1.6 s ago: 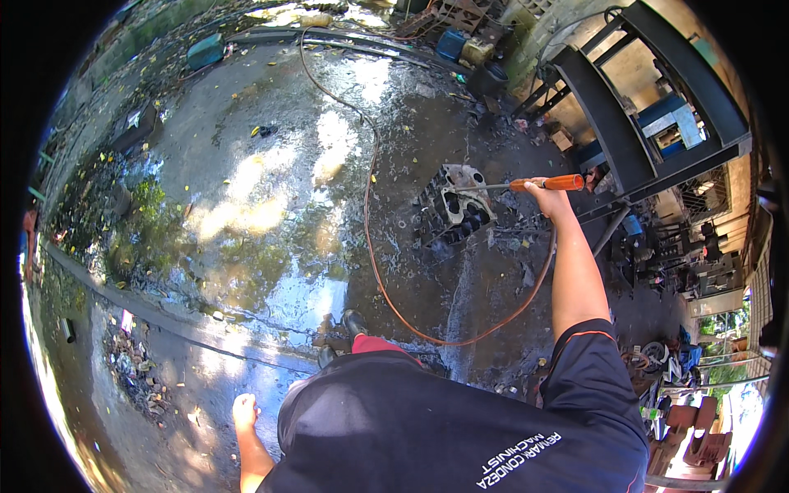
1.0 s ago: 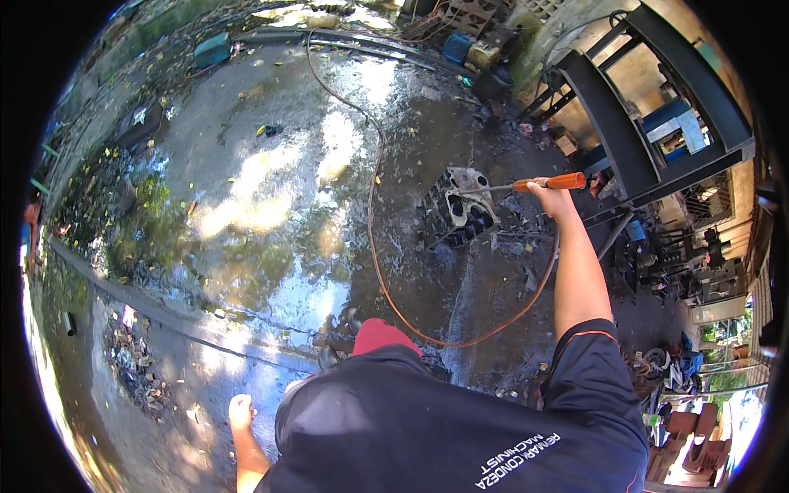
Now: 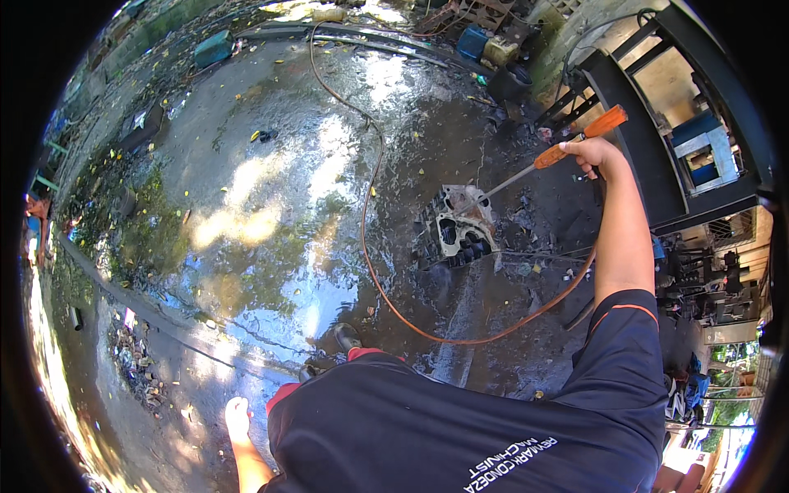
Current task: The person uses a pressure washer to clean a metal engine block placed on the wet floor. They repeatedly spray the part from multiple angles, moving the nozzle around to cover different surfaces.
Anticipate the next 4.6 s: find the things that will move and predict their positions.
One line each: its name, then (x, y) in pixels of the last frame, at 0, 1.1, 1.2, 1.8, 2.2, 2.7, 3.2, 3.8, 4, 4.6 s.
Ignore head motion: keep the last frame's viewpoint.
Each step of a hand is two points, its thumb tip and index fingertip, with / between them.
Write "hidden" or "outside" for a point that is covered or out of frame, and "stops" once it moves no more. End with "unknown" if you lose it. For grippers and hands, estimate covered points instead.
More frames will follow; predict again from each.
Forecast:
left hand: (244, 400)/(242, 398) (248, 417)/(245, 415) (248, 416)/(245, 414) (249, 412)/(246, 411) stops
right hand: (561, 145)/(570, 156) (559, 141)/(560, 146) (558, 141)/(559, 146) (552, 131)/(554, 137) (553, 131)/(564, 144) (556, 133)/(572, 146) stops

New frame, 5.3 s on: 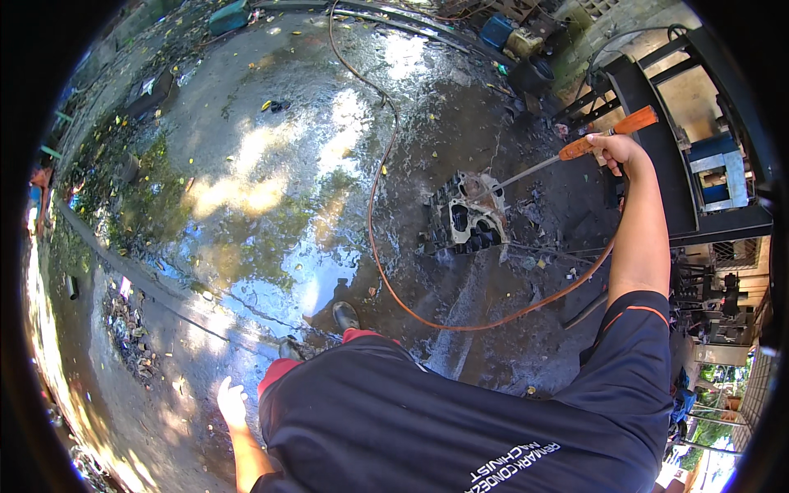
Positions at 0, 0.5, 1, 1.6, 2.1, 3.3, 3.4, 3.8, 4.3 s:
left hand: (239, 389)/(229, 378) (242, 393)/(231, 380) (247, 393)/(232, 377) (250, 388)/(243, 382) (253, 389)/(246, 383) (257, 378)/(251, 372) (257, 377)/(250, 371) (255, 380)/(247, 373) (258, 382)/(253, 376)

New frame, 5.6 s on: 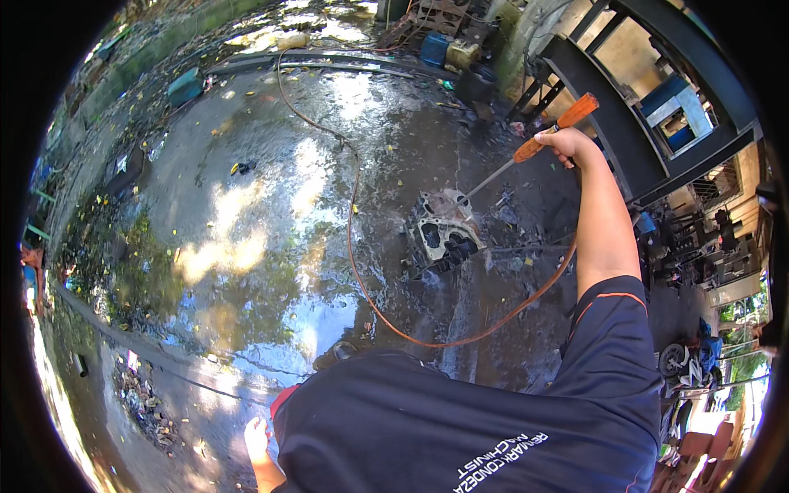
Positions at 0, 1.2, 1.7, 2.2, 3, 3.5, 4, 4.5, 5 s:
orange-handled pressure washer spray gun: (529, 149) (536, 162) (536, 155) (534, 154) (540, 143) (537, 129) (536, 123) (541, 126) (544, 128)
left hand: (262, 421)/(257, 416) (264, 434)/(257, 428) (266, 432)/(259, 427) (266, 431)/(260, 427) (260, 440)/(253, 437) (250, 452)/(242, 448) (254, 451)/(244, 447) (250, 441)/(241, 436) (249, 440)/(240, 435)
right hand: (536, 137)/(539, 142) (543, 150)/(546, 154) (541, 144)/(545, 149) (540, 143)/(543, 147) (549, 131)/(554, 137) (546, 113)/(560, 121) (544, 106)/(558, 114) (551, 109)/(567, 116) (554, 111)/(571, 117)

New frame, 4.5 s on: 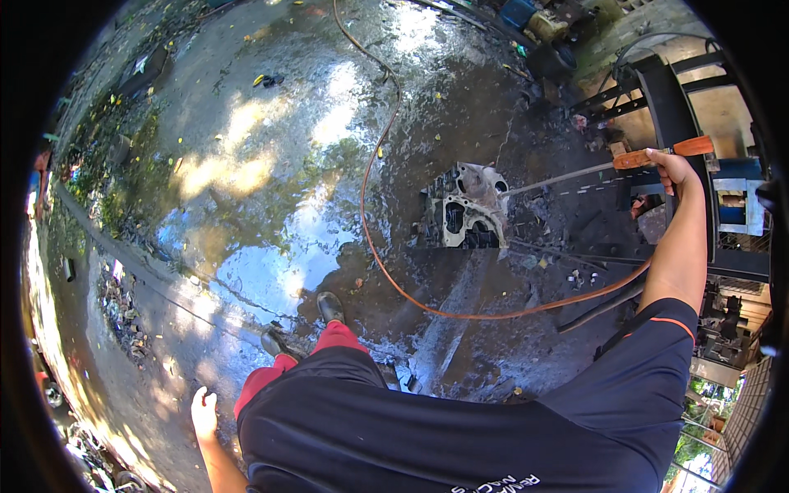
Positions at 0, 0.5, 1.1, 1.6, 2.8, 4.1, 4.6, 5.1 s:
orange-handled pressure washer spray gun: (627, 160) (629, 163) (629, 169) (626, 174) (609, 172) (592, 55) outside outside
left hand: (212, 396)/(205, 387) (211, 395)/(203, 386) (210, 380)/(203, 371) (217, 354)/(210, 348) (196, 132)/(198, 129) (280, 23)/(282, 24) (260, 35)/(260, 37) (272, 28)/(274, 30)
right hand: (647, 149)/(660, 166) (649, 152)/(663, 170) (648, 159)/(652, 175) (648, 164)/(641, 172) (629, 170)/(628, 179) (602, 45)/(616, 65) outside outside

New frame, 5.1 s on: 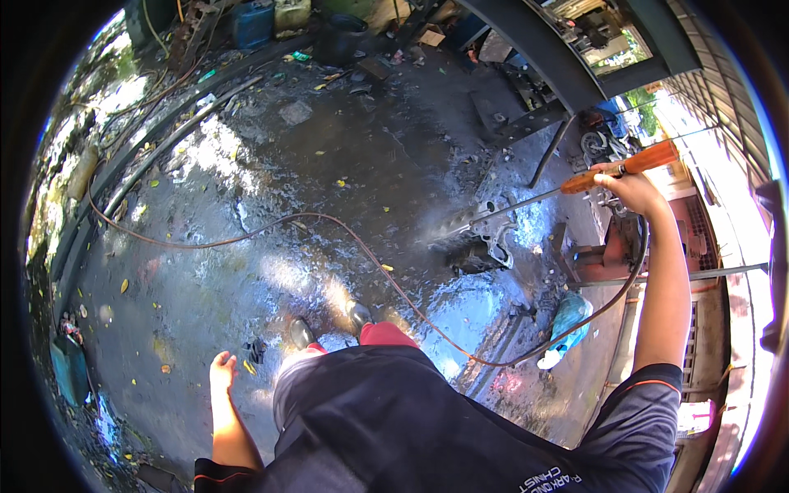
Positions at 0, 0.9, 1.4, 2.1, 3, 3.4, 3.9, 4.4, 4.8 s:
orange-handled pressure washer spray gun: (577, 184) (564, 161) (566, 170) (595, 201) (577, 205) (570, 203) (571, 192) (572, 179) (572, 176)
left hand: (233, 357)/(227, 352) (234, 368)/(228, 363) (237, 366)/(232, 361) (238, 364)/(233, 360) (262, 388)/(254, 383) (274, 391)/(265, 385) (291, 404)/(282, 400) (300, 411)/(289, 408) (302, 411)/(291, 409)
right hand: (598, 179)/(596, 172) (583, 155)/(585, 147) (587, 163)/(589, 155) (612, 196)/(613, 189) (586, 203)/(587, 199) (580, 200)/(580, 197) (579, 187)/(578, 185) (581, 170)/(588, 181) (581, 166)/(588, 177)

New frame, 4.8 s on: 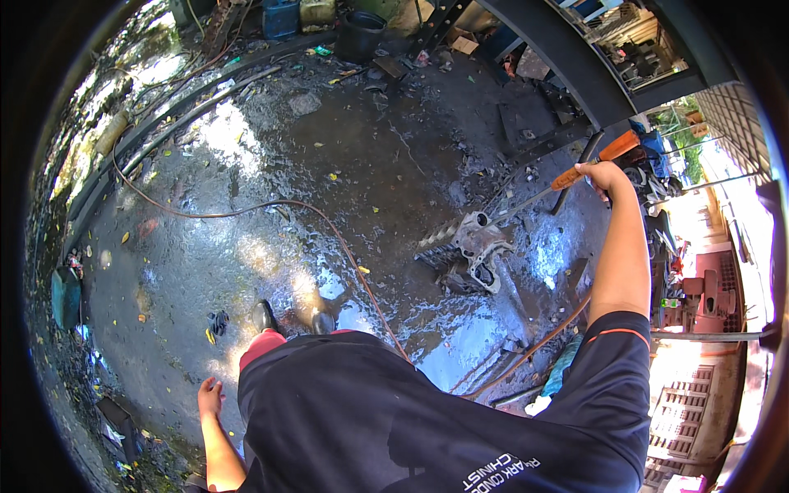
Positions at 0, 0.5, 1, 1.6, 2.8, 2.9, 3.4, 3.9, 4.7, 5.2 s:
left hand: (219, 383)/(214, 378) (221, 381)/(216, 376) (224, 389)/(218, 383) (223, 387)/(217, 382) (225, 358)/(221, 355) (222, 363)/(218, 362) (225, 378)/(219, 369) (225, 377)/(219, 370) (232, 379)/(226, 372) (231, 343)/(228, 339)

